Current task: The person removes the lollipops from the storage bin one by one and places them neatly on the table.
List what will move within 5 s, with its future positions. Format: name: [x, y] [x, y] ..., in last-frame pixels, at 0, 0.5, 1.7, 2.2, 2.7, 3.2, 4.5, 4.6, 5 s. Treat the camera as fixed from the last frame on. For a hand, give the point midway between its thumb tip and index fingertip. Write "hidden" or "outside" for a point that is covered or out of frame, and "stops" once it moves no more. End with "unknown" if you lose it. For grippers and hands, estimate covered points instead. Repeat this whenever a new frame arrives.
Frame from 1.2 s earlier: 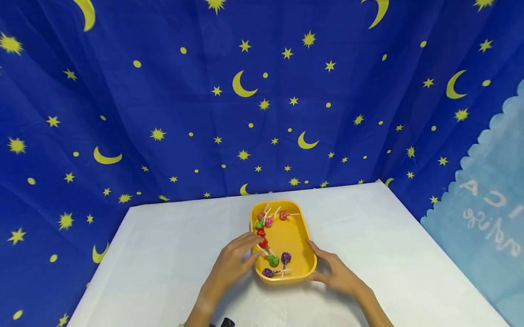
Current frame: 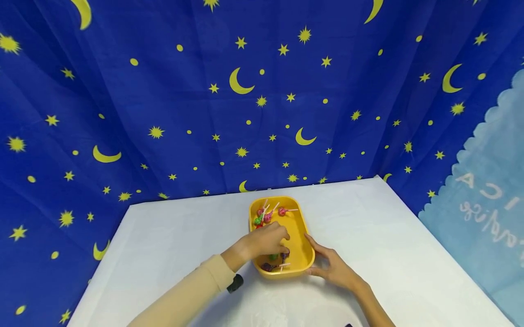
purple lollipop: [284, 255] [284, 255] [287, 251] [291, 239] [287, 229] [266, 217] [219, 230] [217, 230] [212, 230]
left hand: [288, 247] [287, 250] [288, 254] [293, 241] [289, 230] [270, 217] [218, 230] [217, 230] [212, 231]

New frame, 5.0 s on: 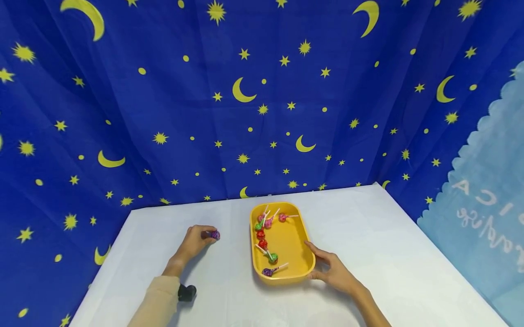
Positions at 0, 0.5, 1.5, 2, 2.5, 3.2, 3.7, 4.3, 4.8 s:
left hand: [213, 235] [213, 235] [211, 234] [236, 223] [268, 247] [270, 268] [267, 269] [268, 268] [271, 268]

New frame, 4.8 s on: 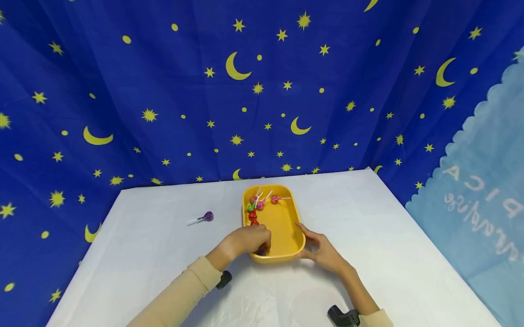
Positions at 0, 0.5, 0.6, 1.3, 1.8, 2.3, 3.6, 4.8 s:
purple lollipop: [261, 252] [264, 252] [265, 253] [268, 252] [271, 249] [273, 244] [230, 224] [200, 229]
left hand: [262, 250] [262, 250] [262, 250] [265, 252] [267, 248] [269, 245] [228, 227] [196, 232]
right hand: [294, 240] [293, 240] [294, 240] [294, 240] [293, 240] [294, 240] [293, 239] [293, 228]

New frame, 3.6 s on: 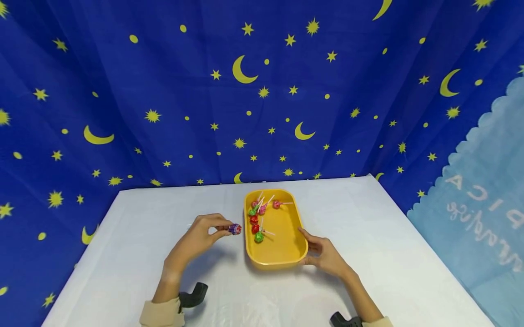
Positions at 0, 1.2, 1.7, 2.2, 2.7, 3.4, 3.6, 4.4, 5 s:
purple lollipop: [233, 229] [201, 233] [208, 237] stops
left hand: [231, 231] [197, 236] [202, 238] [201, 237] [200, 238] [212, 230] [228, 227] [265, 227] [266, 224]
right hand: [296, 245] [296, 233] stops

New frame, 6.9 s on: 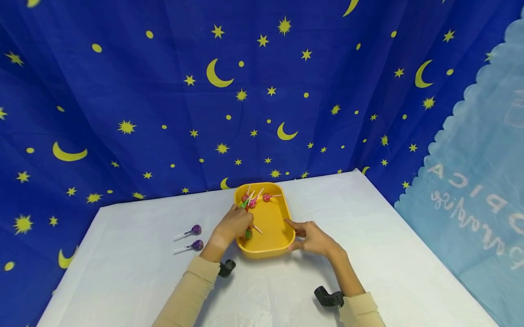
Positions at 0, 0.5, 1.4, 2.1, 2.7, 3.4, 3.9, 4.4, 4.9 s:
green lollipop: [248, 233] [253, 233] [259, 227] [254, 235] [242, 240] [220, 249] [204, 257] [192, 262] [190, 264]
left hand: [244, 234] [254, 235] [258, 228] [254, 237] [242, 241] [219, 251] [204, 259] [192, 266] [189, 268]

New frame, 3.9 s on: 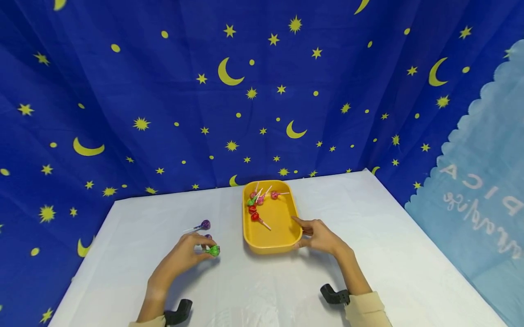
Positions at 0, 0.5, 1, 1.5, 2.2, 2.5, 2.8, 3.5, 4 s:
green lollipop: [213, 251] [201, 256] [199, 258] [202, 257] [203, 256] [203, 256] [204, 257] hidden hidden
left hand: [213, 253] [202, 259] [198, 262] [201, 261] [202, 259] [202, 256] [208, 245] [246, 206] [255, 203]

